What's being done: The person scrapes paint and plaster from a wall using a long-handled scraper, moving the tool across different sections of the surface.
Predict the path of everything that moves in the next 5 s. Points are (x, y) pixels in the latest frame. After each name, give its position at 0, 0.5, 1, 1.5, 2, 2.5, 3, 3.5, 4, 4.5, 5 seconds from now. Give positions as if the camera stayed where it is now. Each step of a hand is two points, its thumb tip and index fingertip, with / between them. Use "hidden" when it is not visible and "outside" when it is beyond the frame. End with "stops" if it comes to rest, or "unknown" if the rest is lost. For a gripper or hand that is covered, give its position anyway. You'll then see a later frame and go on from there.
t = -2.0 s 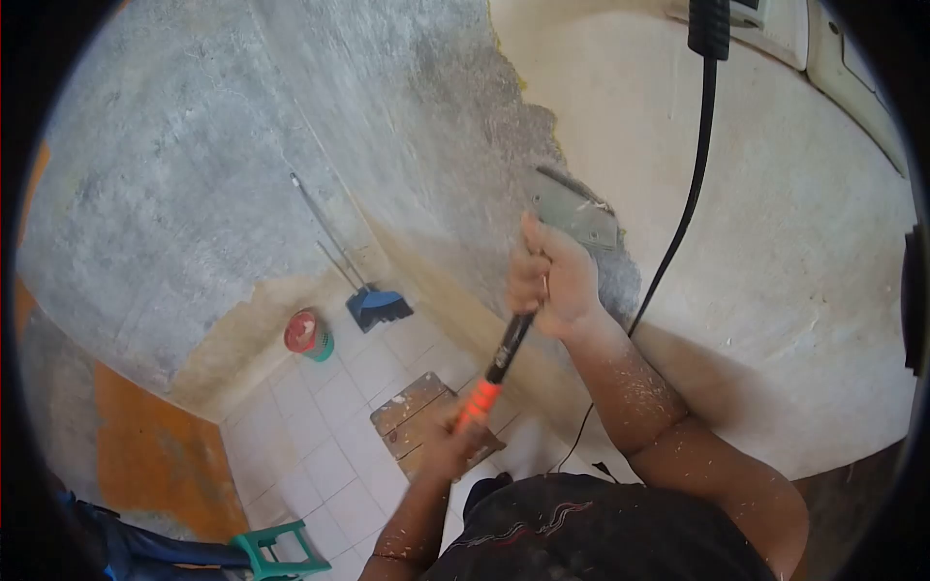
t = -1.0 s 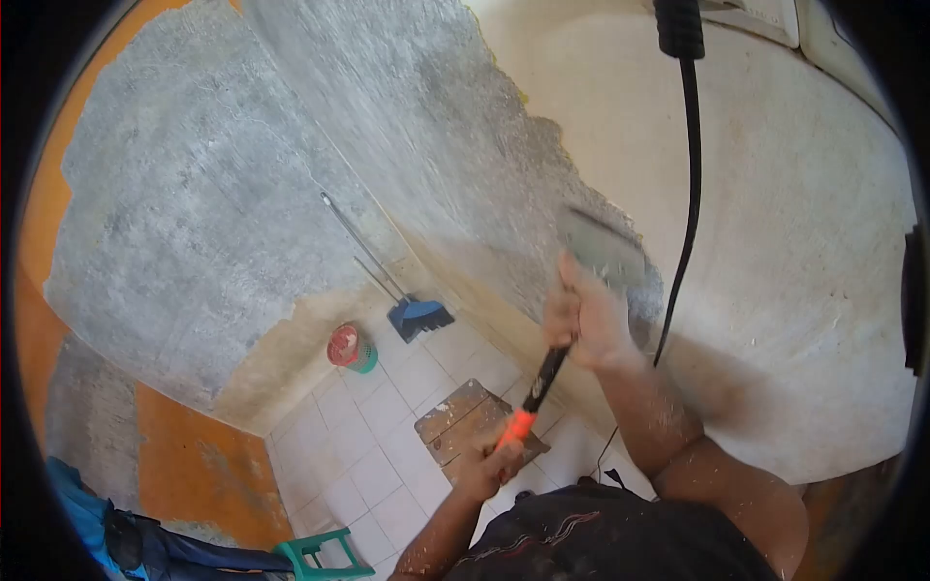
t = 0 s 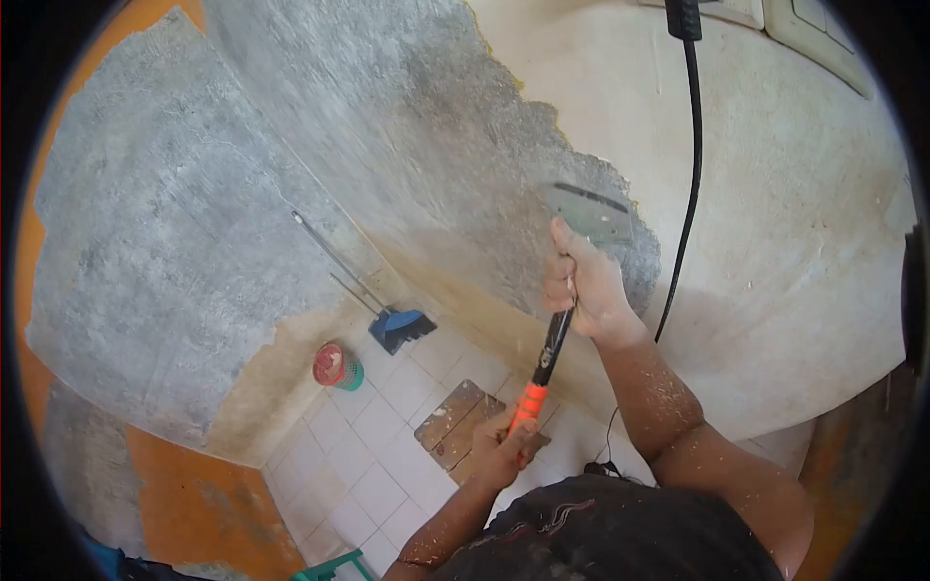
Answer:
long-handled scraper with black and orange handle: (561, 322) (541, 283) (524, 277) (540, 299) (528, 262) (536, 278) (565, 318) (563, 310) (532, 259) (519, 248) (517, 215)
left hand: (532, 422)/(536, 395) (513, 396)/(518, 378) (488, 387)/(495, 364) (508, 393)/(520, 385) (493, 379)/(501, 360) (498, 389)/(503, 368) (537, 415)/(536, 389) (533, 404)/(538, 404) (503, 372)/(510, 369) (492, 366)/(505, 365) (490, 354)/(507, 342)
right hand: (558, 219)/(569, 250) (536, 182)/(546, 210) (527, 169)/(535, 197) (538, 186)/(547, 214) (530, 142)/(543, 183) (549, 167)/(552, 198) (572, 215)/(574, 248) (558, 209)/(569, 240) (526, 139)/(540, 172) (512, 130)/(522, 163) (514, 86)/(521, 128)

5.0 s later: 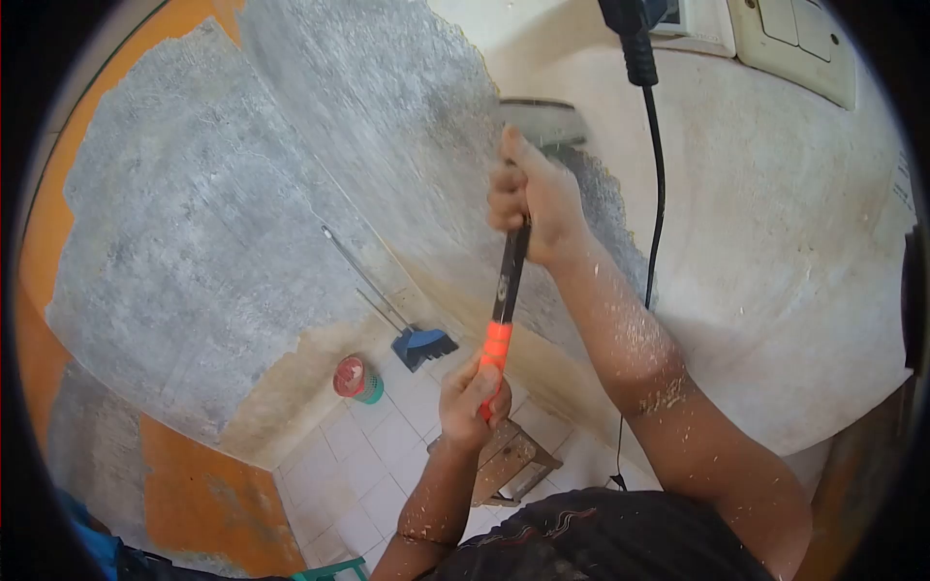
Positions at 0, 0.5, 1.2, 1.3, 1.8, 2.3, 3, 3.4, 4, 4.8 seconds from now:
long-handled scraper with black and orange handle: (516, 244) (532, 303) (510, 273) (525, 291) (478, 220) (474, 233) (460, 215) (453, 168) (496, 261) (489, 255)
left hand: (488, 368)/(508, 359) (482, 402)/(501, 385) (469, 391)/(488, 382) (487, 391)/(502, 382) (447, 340)/(466, 349) (428, 351)/(451, 338) (414, 333)/(436, 317) (419, 296)/(442, 303) (468, 362)/(478, 342) (459, 361)/(476, 355)
right hand: (512, 128)/(519, 165) (516, 210)/(543, 224) (498, 182)/(515, 200) (513, 196)/(530, 214) (464, 129)/(485, 143) (470, 141)/(485, 149) (462, 119)/(477, 132) (449, 67)/(468, 85) (496, 160)/(508, 178) (503, 146)/(509, 172)

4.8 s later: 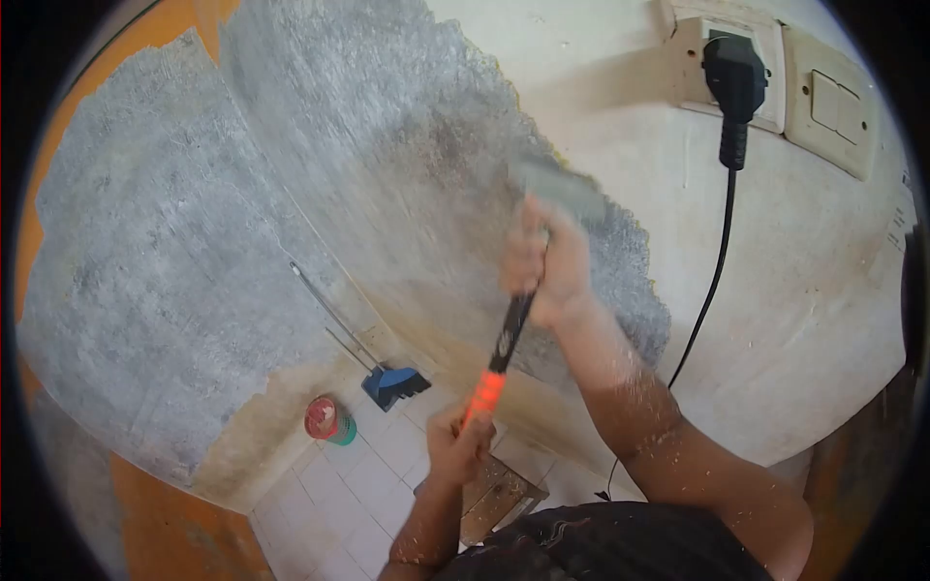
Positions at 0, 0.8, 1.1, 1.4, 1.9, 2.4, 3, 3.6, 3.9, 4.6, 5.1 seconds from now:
long-handled scraper with black and orange handle: (519, 308) (518, 303) (533, 311) (523, 427) (592, 416) (587, 402) (586, 411) (591, 371) (586, 388) (581, 384) (580, 363)
left hand: (484, 417)/(497, 408) (478, 413)/(490, 411) (500, 419)/(504, 410) (512, 472)/(503, 469) (571, 471)/(576, 477) (554, 454)/(563, 473) (559, 465)/(561, 487) (551, 435)/(552, 461) (555, 446)/(553, 471) (546, 439)/(541, 467) (542, 422)/(543, 453)
right hand: (539, 193)/(545, 222) (536, 191)/(538, 221) (565, 224)/(555, 242) (540, 366)/(530, 385) (613, 336)/(588, 356) (607, 318)/(592, 338) (600, 331)/(596, 351) (613, 282)/(609, 307) (602, 313)/(601, 334) (600, 305)/(604, 330) (595, 281)/(600, 305)

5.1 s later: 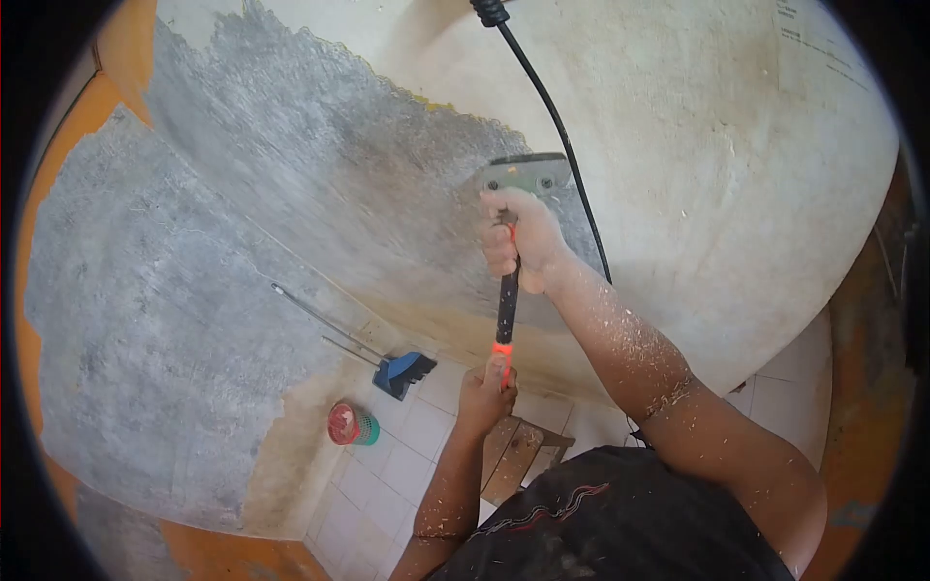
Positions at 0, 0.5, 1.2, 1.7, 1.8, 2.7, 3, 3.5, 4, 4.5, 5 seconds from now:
long-handled scraper with black and orange handle: (510, 282) (526, 308) (540, 316) (518, 316) (529, 322) (512, 313) (513, 316) (521, 319) (520, 318) (539, 331) (551, 313)
left hand: (500, 354)/(512, 386) (500, 425)/(501, 379) (513, 419)/(554, 398) (497, 405)/(509, 397) (511, 411)/(525, 403) (484, 404)/(500, 401) (492, 404)/(506, 397) (499, 413)/(514, 410) (516, 403)/(514, 396) (551, 417)/(552, 394) (542, 386)/(556, 385)
right hand: (489, 196)/(501, 218) (515, 227)/(525, 251) (521, 235)/(535, 265) (518, 220)/(530, 256) (527, 230)/(538, 265) (509, 229)/(524, 257) (500, 229)/(520, 253) (512, 238)/(531, 261) (503, 266)/(507, 270) (541, 248)/(514, 275) (571, 216)/(538, 245)

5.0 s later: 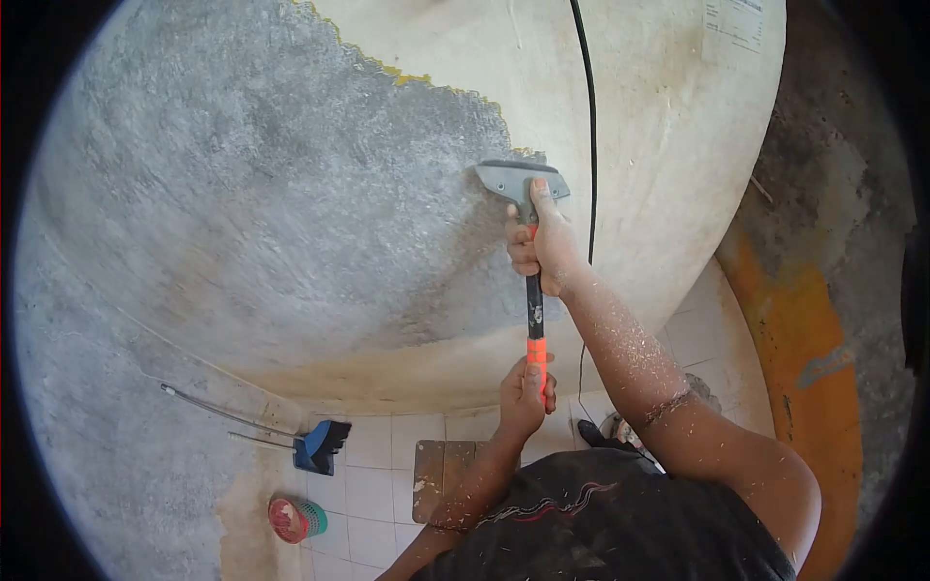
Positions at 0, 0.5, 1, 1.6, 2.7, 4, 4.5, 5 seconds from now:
long-handled scraper with black and orange handle: (533, 283) (530, 280) (522, 253) (520, 269) (535, 284) (515, 269) (517, 245) (497, 319)
left hand: (539, 365)/(548, 360) (542, 355)/(555, 371) (539, 342)/(553, 361) (544, 359)/(554, 377) (552, 355)/(561, 376) (528, 352)/(536, 372) (534, 335)/(538, 358) (506, 393)/(498, 403)
right hand: (541, 180)/(510, 216) (528, 177)/(507, 221) (516, 137)/(492, 185) (513, 164)/(494, 210) (522, 178)/(504, 220) (518, 157)/(497, 200) (523, 126)/(501, 172) (551, 233)/(484, 255)

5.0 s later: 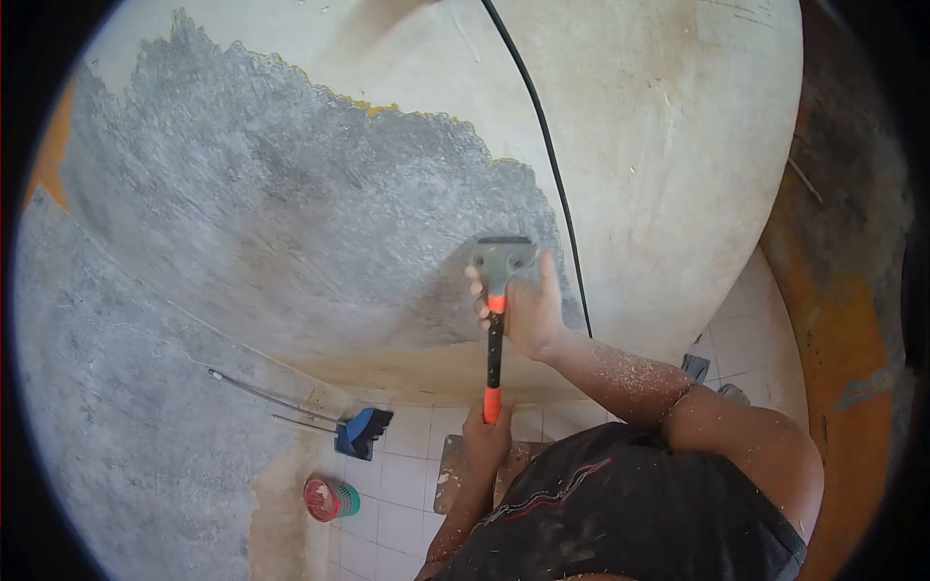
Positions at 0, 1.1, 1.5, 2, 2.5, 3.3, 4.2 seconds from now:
long-handled scraper with black and orange handle: (496, 333) (494, 287) (498, 289) (497, 298) (476, 284) (448, 240) (491, 282)
left hand: (509, 403)/(501, 412) (498, 375)/(519, 389) (502, 376)/(526, 394) (502, 385)/(529, 408) (472, 377)/(498, 401) (459, 356)/(486, 380) (492, 375)/(513, 397)
right hand: (545, 249)/(474, 273) (488, 175)/(470, 222) (482, 178)/(471, 225) (472, 194)/(474, 237) (460, 174)/(455, 220) (423, 127)/(422, 175) (469, 169)/(466, 213)

